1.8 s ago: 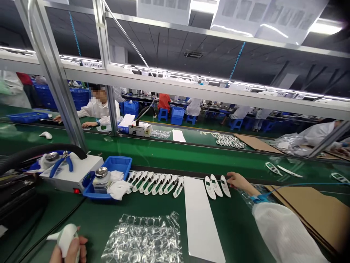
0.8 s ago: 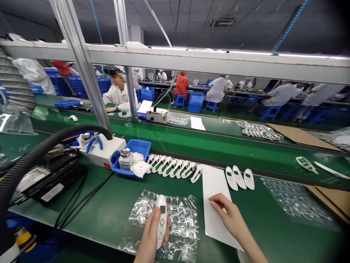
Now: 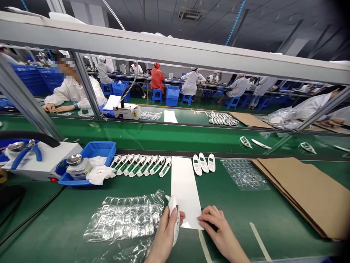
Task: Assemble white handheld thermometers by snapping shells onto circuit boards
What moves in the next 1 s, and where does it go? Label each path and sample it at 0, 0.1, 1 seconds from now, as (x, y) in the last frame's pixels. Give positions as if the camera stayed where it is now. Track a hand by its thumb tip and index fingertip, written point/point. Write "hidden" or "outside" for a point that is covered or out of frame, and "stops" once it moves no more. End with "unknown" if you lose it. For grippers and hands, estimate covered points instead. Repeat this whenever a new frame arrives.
assembled white thermometer: (174, 219) (175, 219) (164, 230)
left hand: (178, 207)/(182, 210) (177, 207)/(181, 210) (159, 208)/(174, 223)
right hand: (200, 219)/(199, 223) (200, 220)/(200, 225) (169, 216)/(172, 227)

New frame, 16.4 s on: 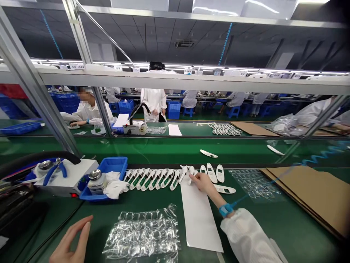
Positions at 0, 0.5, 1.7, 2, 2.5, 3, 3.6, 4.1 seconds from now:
white thermometer body with green circuit board: (191, 174) (169, 206) (135, 244) (132, 250) (135, 247) (136, 248) (141, 243) (125, 253)
white thermometer front shell: (224, 189) (224, 189) (224, 189) (224, 189) (224, 189) (224, 189) (224, 189) (205, 199)
left hand: (91, 225)/(92, 219) (155, 232)/(158, 217) (149, 234)/(151, 226) (151, 240)/(146, 227) (155, 253)/(144, 229) (150, 244)/(144, 230) (153, 238)/(156, 234) (146, 238)/(147, 241)
right hand: (192, 175)/(198, 183) (176, 218)/(181, 225) (166, 217)/(168, 225) (153, 235)/(151, 238) (154, 235)/(149, 238) (179, 198)/(178, 202) (199, 193)/(196, 191) (209, 196)/(207, 196)

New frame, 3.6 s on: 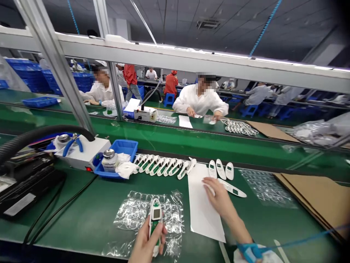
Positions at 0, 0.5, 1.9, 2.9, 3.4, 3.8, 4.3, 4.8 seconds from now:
white thermometer body with green circuit board: (156, 224) (143, 227) (120, 239) (121, 245) outside outside outside outside
white thermometer front shell: (232, 188) (213, 192) (134, 235) (134, 241) outside outside outside outside
small clear display lens: hidden hidden (159, 202) (138, 220) hidden hidden hidden hidden
left hand: (163, 219)/(163, 216) (156, 218)/(154, 220) (133, 229)/(135, 227) (134, 238)/(135, 236) outside outside outside outside
right hand: (207, 186)/(203, 183) (217, 190)/(214, 189) (163, 197)/(166, 203) (139, 219)/(146, 220) outside outside outside outside

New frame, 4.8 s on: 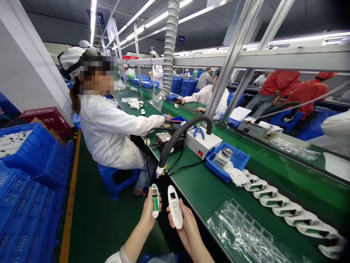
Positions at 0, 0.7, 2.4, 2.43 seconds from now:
white thermometer body with green circuit board: (155, 201) (169, 220) outside outside
white thermometer front shell: (175, 207) (195, 238) hidden hidden
left hand: (153, 187)/(160, 195) (169, 204)/(176, 208) outside outside
right hand: (181, 197)/(169, 202) (205, 231)/(188, 225) outside outside

